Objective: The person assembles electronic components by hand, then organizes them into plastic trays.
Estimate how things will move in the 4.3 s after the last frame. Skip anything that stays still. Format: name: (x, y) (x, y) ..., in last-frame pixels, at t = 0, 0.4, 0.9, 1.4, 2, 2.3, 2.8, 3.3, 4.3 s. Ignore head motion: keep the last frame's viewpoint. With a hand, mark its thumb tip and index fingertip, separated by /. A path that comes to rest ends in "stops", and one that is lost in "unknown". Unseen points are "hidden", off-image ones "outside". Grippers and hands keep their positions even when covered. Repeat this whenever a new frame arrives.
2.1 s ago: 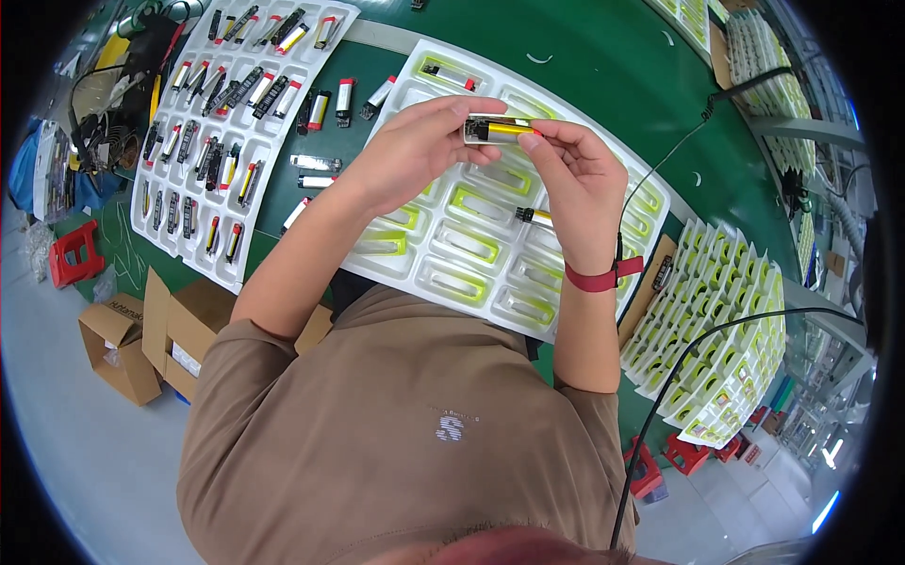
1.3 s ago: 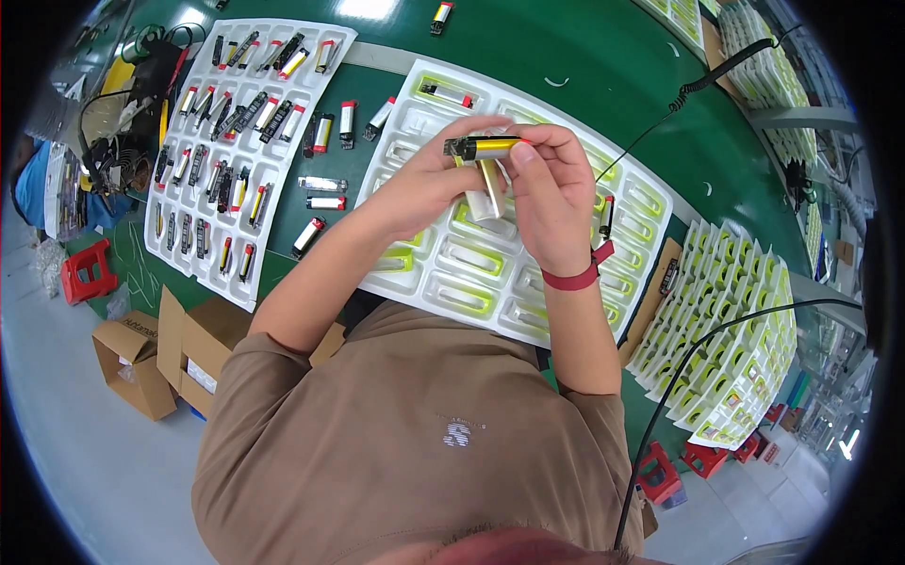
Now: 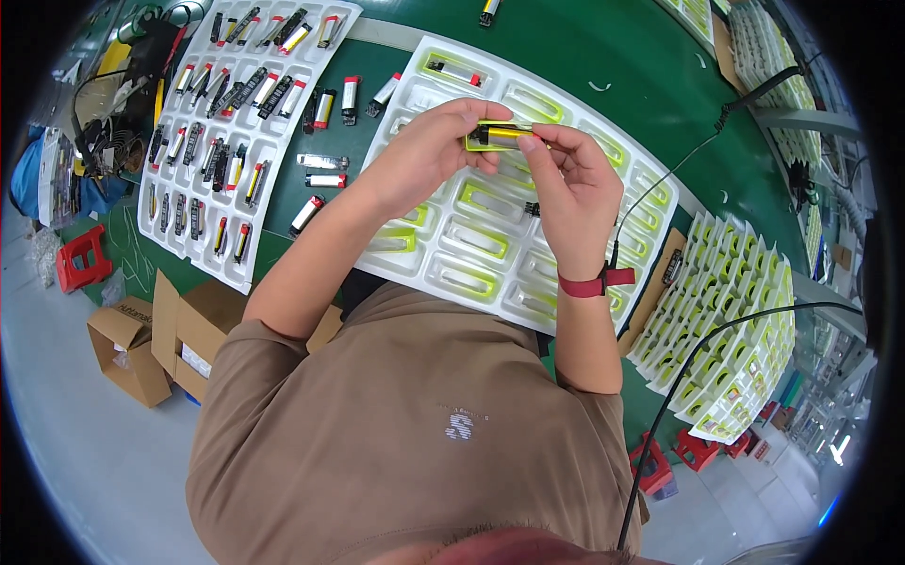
yellow battery module with red cap: (505, 136) (509, 138) (467, 113) (432, 95) (441, 96) stops
lime and white plastic casing: (498, 140) (507, 139) (487, 136) (433, 100) stops
yellow and silver battery module with red cap: (489, 10) (489, 10) (489, 10) (489, 10) (532, 34) (476, 115) (480, 147) (463, 149) (476, 145)
lime and white plastic casing: hidden hidden hidden (425, 142) (420, 118) (417, 124) (442, 138) (464, 144) (470, 140)
left hand: (472, 110)/(508, 116) (493, 143)/(510, 123) (454, 146)/(472, 120) (394, 151)/(408, 140) (397, 113)/(419, 83) (420, 97)/(433, 71) (414, 117)/(432, 106) (432, 136)/(466, 126) (454, 147)/(470, 120)
right hand: (525, 143)/(532, 130) (523, 150)/(541, 118) (505, 151)/(515, 132) (465, 80)/(464, 74) (527, 64)/(525, 42) (475, 145)/(479, 117) (490, 167)/(495, 139) (502, 173)/(495, 154) (495, 151)/(501, 128)

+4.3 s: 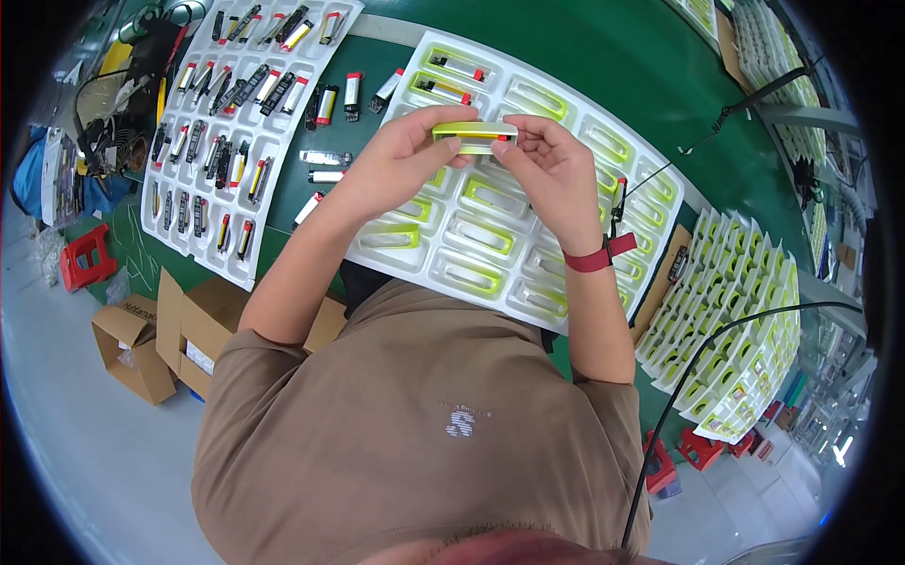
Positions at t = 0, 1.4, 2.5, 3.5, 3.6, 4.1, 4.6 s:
yellow and silver battery module with red cap: (481, 140) hidden (437, 127) hidden hidden hidden hidden
lime and white plastic casing: (475, 136) (463, 115) (436, 130) hidden hidden hidden hidden
silver battery module with red cap: hidden hidden (485, 8) (469, 141) (464, 142) (460, 142) (454, 137)
lime and white plastic casing: (427, 175) (427, 175) (397, 104) (445, 140) stops
left hand: (458, 142)/(475, 116) (448, 108)/(461, 85) (368, 102)/(388, 89) (427, 135)/(451, 120) (427, 135)/(459, 121) (426, 125)/(465, 120) (436, 133)/(465, 119)
right hand: (500, 146)/(507, 123) (484, 138)/(499, 124) (495, 13)/(493, 2) (497, 158)/(491, 134) (496, 162)/(490, 138) (502, 164)/(485, 143) (493, 168)/(476, 145)

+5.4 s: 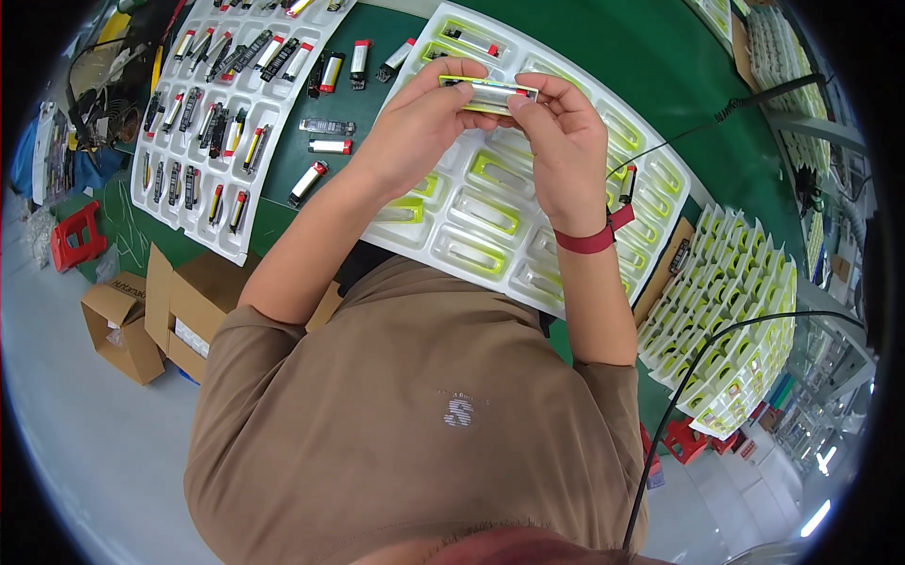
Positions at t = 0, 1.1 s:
left hand: (465, 84)/(487, 70) (470, 76)/(497, 42)

